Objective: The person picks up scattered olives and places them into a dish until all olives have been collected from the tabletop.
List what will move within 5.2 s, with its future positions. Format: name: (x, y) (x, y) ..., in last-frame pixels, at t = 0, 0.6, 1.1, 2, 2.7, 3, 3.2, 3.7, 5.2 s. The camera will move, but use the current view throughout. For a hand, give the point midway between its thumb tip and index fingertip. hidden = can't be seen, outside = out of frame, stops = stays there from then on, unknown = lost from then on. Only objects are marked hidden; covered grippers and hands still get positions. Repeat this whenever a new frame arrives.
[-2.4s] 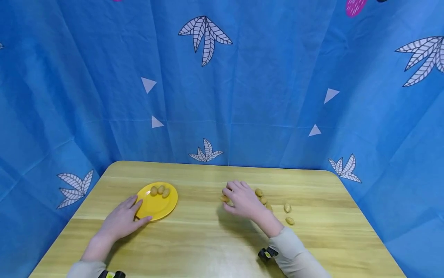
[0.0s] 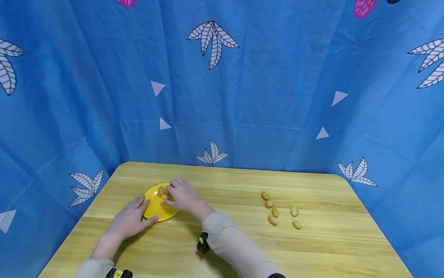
right hand: (169, 198) (169, 197) (169, 197) (175, 194) (197, 198) (210, 201) (220, 201) (246, 203) (274, 221)

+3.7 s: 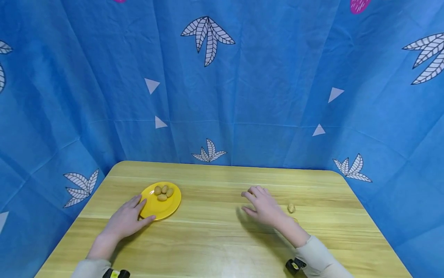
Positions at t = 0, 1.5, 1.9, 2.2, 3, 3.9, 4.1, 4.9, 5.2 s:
yellow-green olive: hidden (270, 217) (270, 216) (269, 216) (255, 206) (229, 201) (221, 201) (190, 202) (182, 202)
right hand: (243, 201) (271, 218) (272, 217) (271, 216) (257, 206) (231, 201) (223, 201) (194, 203) (186, 202)

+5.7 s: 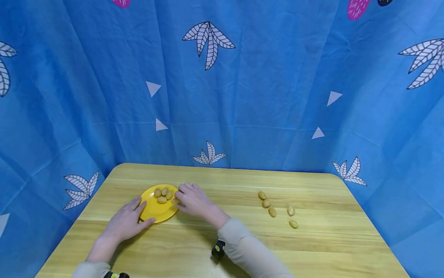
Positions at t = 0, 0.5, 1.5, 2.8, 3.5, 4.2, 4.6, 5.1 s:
right hand: (179, 201) (176, 199) (174, 199) (209, 194) (236, 197) (270, 205) (286, 212) (294, 220)

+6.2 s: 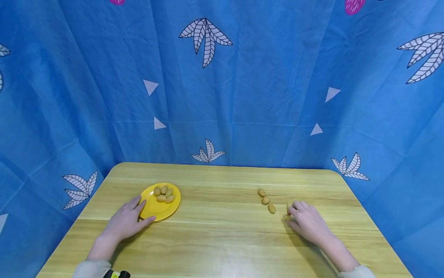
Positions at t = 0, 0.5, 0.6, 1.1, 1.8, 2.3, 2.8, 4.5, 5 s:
yellow-green olive: (287, 218) (277, 213) (274, 212) (259, 207) (230, 207) (211, 208) (193, 206) (166, 206) (166, 205)
right hand: (288, 218) (279, 213) (276, 212) (260, 208) (232, 208) (213, 209) (196, 207) (170, 206) (169, 206)

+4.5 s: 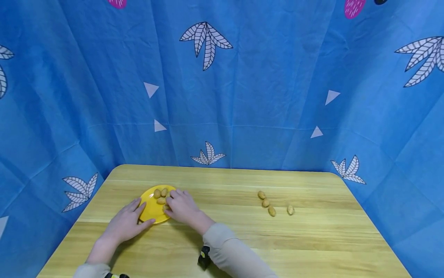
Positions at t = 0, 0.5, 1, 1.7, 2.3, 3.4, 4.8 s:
right hand: (170, 208) (169, 208) (169, 205) (181, 201) (199, 197) (244, 196) (273, 211)

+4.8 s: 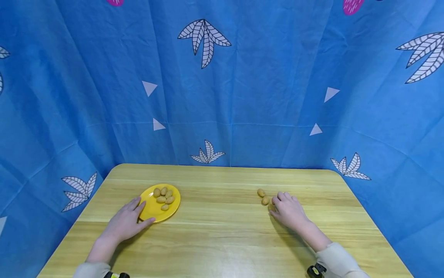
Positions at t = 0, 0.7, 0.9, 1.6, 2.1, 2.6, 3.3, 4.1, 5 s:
yellow-green olive: (271, 208) (270, 207) (270, 207) (260, 206) (244, 204) (226, 201) (194, 204) (171, 206) (160, 203)
right hand: (273, 208) (273, 208) (272, 208) (259, 205) (245, 204) (227, 201) (197, 205) (173, 206) (164, 203)

